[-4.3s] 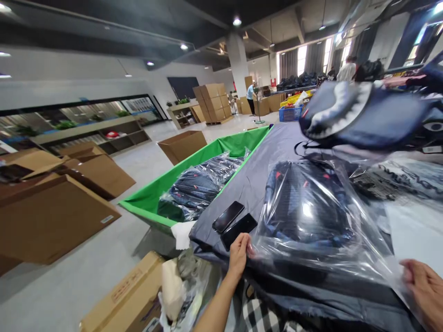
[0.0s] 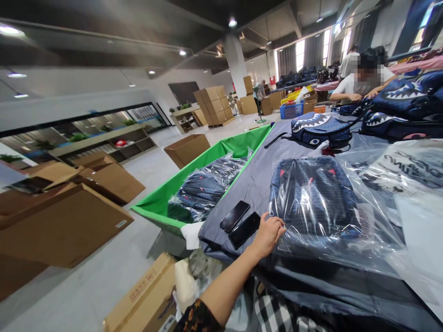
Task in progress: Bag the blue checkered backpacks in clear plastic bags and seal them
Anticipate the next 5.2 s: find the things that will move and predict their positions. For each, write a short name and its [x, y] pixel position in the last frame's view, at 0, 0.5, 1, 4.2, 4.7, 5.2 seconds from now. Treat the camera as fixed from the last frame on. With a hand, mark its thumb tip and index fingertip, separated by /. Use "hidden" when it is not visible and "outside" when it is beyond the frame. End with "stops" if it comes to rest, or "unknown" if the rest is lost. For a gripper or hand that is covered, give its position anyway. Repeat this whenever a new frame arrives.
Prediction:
clear plastic bag: [320, 210] [318, 210] [322, 206] [225, 165] stops
blue checkered backpack: [320, 131] [320, 131] [320, 131] hidden [309, 220] [317, 216]

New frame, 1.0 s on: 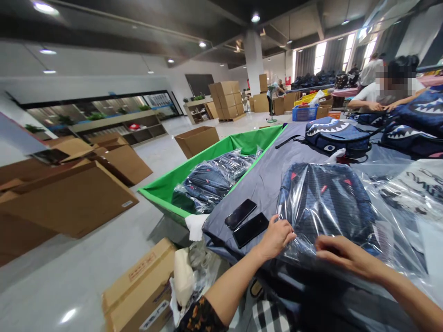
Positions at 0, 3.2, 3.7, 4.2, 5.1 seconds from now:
clear plastic bag: [331, 217] [235, 161] stops
blue checkered backpack: [337, 138] hidden [324, 232] [331, 228] [302, 210]

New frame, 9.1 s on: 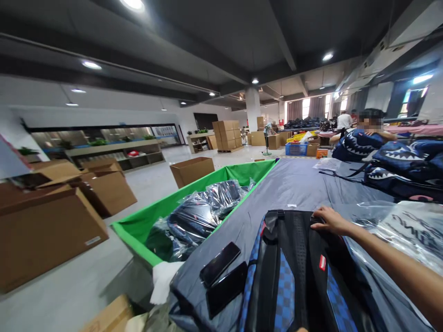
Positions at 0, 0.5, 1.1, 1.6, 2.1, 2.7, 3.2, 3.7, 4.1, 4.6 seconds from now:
blue checkered backpack: [301, 272] [302, 258] [318, 306] [309, 279] [305, 273] [307, 289] [307, 280] [304, 277] [306, 291] [312, 281]
right hand: [309, 224]/[312, 218] [312, 229]/[309, 217] [316, 250]/[317, 243] [311, 236]/[312, 227] [316, 228]/[316, 221] [307, 291]/[303, 270] [315, 275]/[308, 271] [308, 330]/[299, 331] [310, 292]/[303, 291] [329, 234]/[323, 229]

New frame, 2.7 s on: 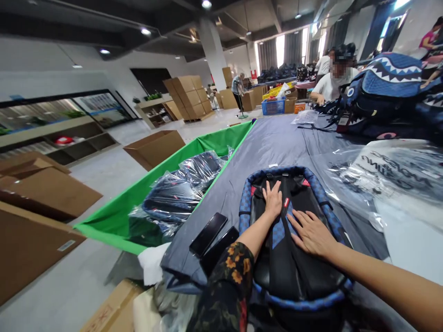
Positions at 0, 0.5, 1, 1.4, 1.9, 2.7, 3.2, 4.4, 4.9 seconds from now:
blue checkered backpack: [292, 235] [292, 227] [290, 225] [291, 236] [294, 227] [299, 236] stops
clear plastic bag: hidden hidden outside outside outside outside [437, 227] [440, 287] [409, 228]
left hand: [281, 194]/[285, 186] [296, 252]/[297, 238] [287, 229]/[289, 216] [309, 281]/[297, 240] [305, 232]/[301, 208] [317, 212]/[316, 209] [326, 222]/[321, 231] [290, 211]/[295, 212] [296, 186]/[296, 192]
right hand: [292, 236]/[288, 220] [298, 223]/[292, 221] [294, 264]/[286, 267] [294, 237]/[288, 237] [310, 185]/[304, 181] [340, 185]/[335, 189] [359, 223]/[357, 227] unknown

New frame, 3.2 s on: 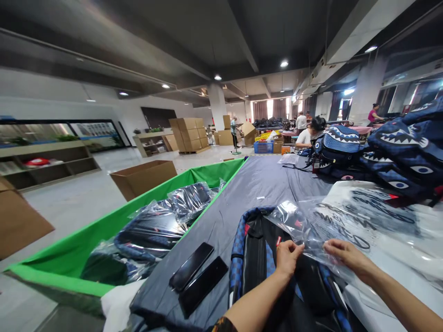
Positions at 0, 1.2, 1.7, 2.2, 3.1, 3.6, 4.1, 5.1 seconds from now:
blue checkered backpack: [284, 272] [284, 272] [284, 272] [284, 272] [284, 272] [284, 272] [284, 269] [280, 240]
clear plastic bag: [350, 231] [345, 262] [334, 231] [280, 172] [279, 244] [282, 254] [284, 264] [291, 261]
left hand: [301, 245]/[298, 255] [271, 235]/[276, 236] [276, 213]/[276, 219] [229, 191]/[229, 195] [206, 301]/[207, 284] unknown

